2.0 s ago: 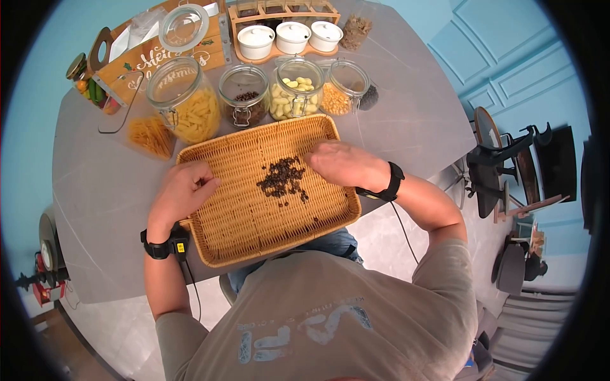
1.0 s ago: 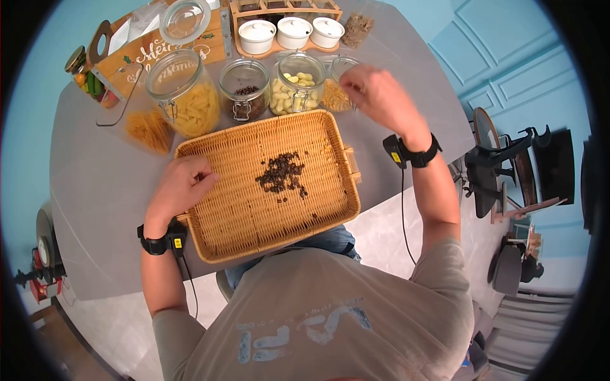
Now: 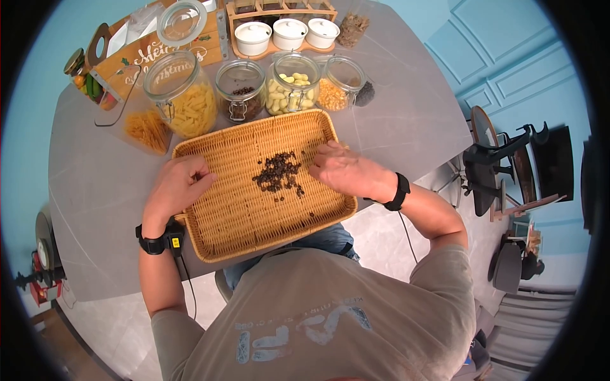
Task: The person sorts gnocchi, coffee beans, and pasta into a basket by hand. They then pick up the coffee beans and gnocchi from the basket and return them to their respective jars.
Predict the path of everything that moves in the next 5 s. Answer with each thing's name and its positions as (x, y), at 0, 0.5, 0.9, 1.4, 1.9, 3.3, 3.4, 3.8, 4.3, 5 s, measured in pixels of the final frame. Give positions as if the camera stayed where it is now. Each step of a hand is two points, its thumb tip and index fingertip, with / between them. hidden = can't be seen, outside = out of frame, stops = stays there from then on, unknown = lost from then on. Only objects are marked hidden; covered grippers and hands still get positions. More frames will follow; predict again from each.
right hand: (325, 175)/(324, 174) (324, 169)/(321, 165) (357, 69)/(358, 65) (324, 141)/(324, 139) (321, 146)/(320, 144) (323, 156)/(321, 156) (322, 156)/(320, 155) (322, 161)/(319, 159) (320, 165)/(319, 164) (350, 78)/(349, 74)

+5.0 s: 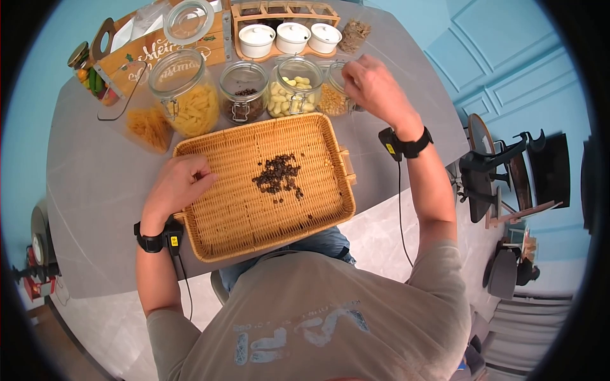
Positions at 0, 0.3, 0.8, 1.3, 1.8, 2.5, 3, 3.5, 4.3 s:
right hand: (352, 83)/(351, 79) (347, 103)/(346, 101) (326, 150)/(322, 149) (321, 149)/(320, 148) (342, 105)/(337, 98) (326, 151)/(328, 154) (321, 154)/(322, 153) (324, 142)/(324, 141) (329, 149)/(328, 147)

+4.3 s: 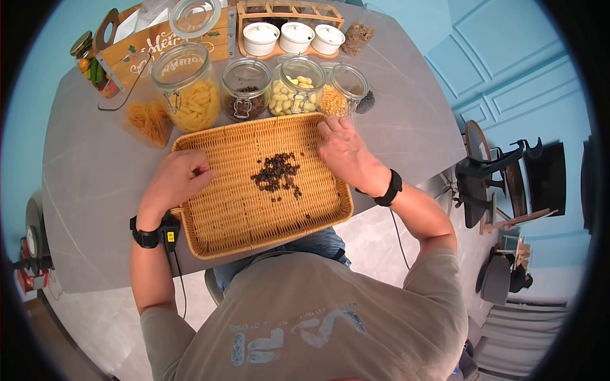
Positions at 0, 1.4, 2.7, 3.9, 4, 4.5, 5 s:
right hand: (329, 149)/(328, 147) (327, 164)/(328, 162) (333, 171)/(332, 171) (355, 85)/(358, 85) (345, 114)/(347, 113) (327, 171)/(329, 169) (337, 113)/(339, 110)

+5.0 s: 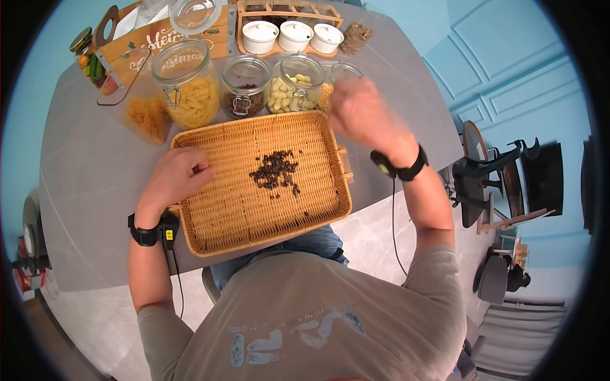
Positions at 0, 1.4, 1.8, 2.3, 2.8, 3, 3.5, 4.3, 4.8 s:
handful of coffee beans: hidden hidden hidden hidden hidden hidden hidden (284, 150) (301, 149)
left hand: (212, 172)/(197, 170) (209, 171)/(196, 171) (210, 171)/(196, 171) (210, 171)/(196, 170) (211, 172)/(195, 170) (210, 172)/(194, 170) (210, 172)/(194, 171) (208, 172)/(194, 171) (209, 185)/(205, 176)
right hand: (336, 111)/(338, 108) (285, 166)/(284, 164) (293, 158)/(288, 153) (299, 154)/(294, 147) (296, 182)/(288, 166) (291, 179)/(287, 171) (297, 162)/(290, 157) (293, 153)/(275, 154) (307, 118)/(287, 122)

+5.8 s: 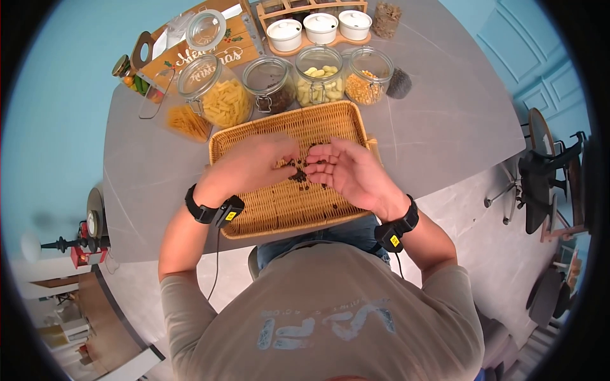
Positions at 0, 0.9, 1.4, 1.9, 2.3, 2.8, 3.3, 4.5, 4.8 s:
handful of coffee beans: (322, 163) (313, 175) (316, 170) (318, 169) (307, 176) (323, 169) (309, 178) (323, 176) (311, 180)
left hand: (291, 172)/(293, 158) (293, 169)/(297, 159) (285, 182)/(288, 167) (278, 170)/(283, 166) (294, 170)/(301, 161) (275, 174)/(276, 167) (289, 178)/(292, 169) (274, 171)/(276, 162) (301, 182)/(303, 173)
right hand: (331, 138)/(312, 153) (324, 155)/(307, 164) (328, 148)/(309, 159) (331, 148)/(311, 157) (318, 157)/(299, 164) (335, 152)/(314, 158) (319, 157)/(302, 165) (334, 157)/(316, 164) (321, 157)/(300, 165)

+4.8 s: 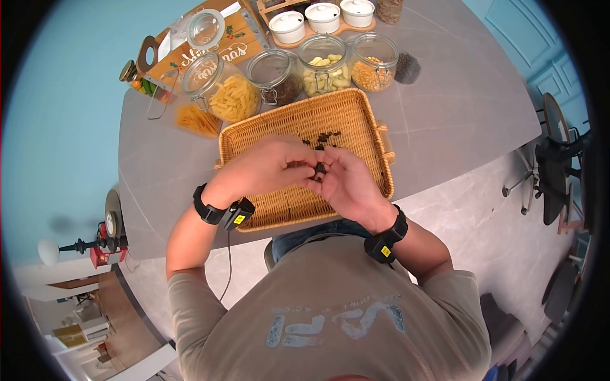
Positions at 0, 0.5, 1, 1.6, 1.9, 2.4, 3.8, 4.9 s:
handful of coffee beans: (319, 170) (334, 164) (325, 173) (335, 164) (336, 164) (339, 164) (333, 167) (343, 169)
left hand: (308, 173)/(310, 164) (284, 169)/(281, 163) (301, 171)/(300, 163) (294, 154)/(297, 148) (299, 151)/(301, 146) (303, 156)/(308, 148) (313, 151)/(313, 147) (315, 140)/(315, 134)
right hand: (328, 146)/(308, 156) (347, 142)/(327, 150) (335, 150)/(316, 160) (347, 142)/(328, 152) (350, 141)/(330, 151) (351, 142)/(331, 152) (343, 147)/(323, 154) (357, 147)/(333, 156)

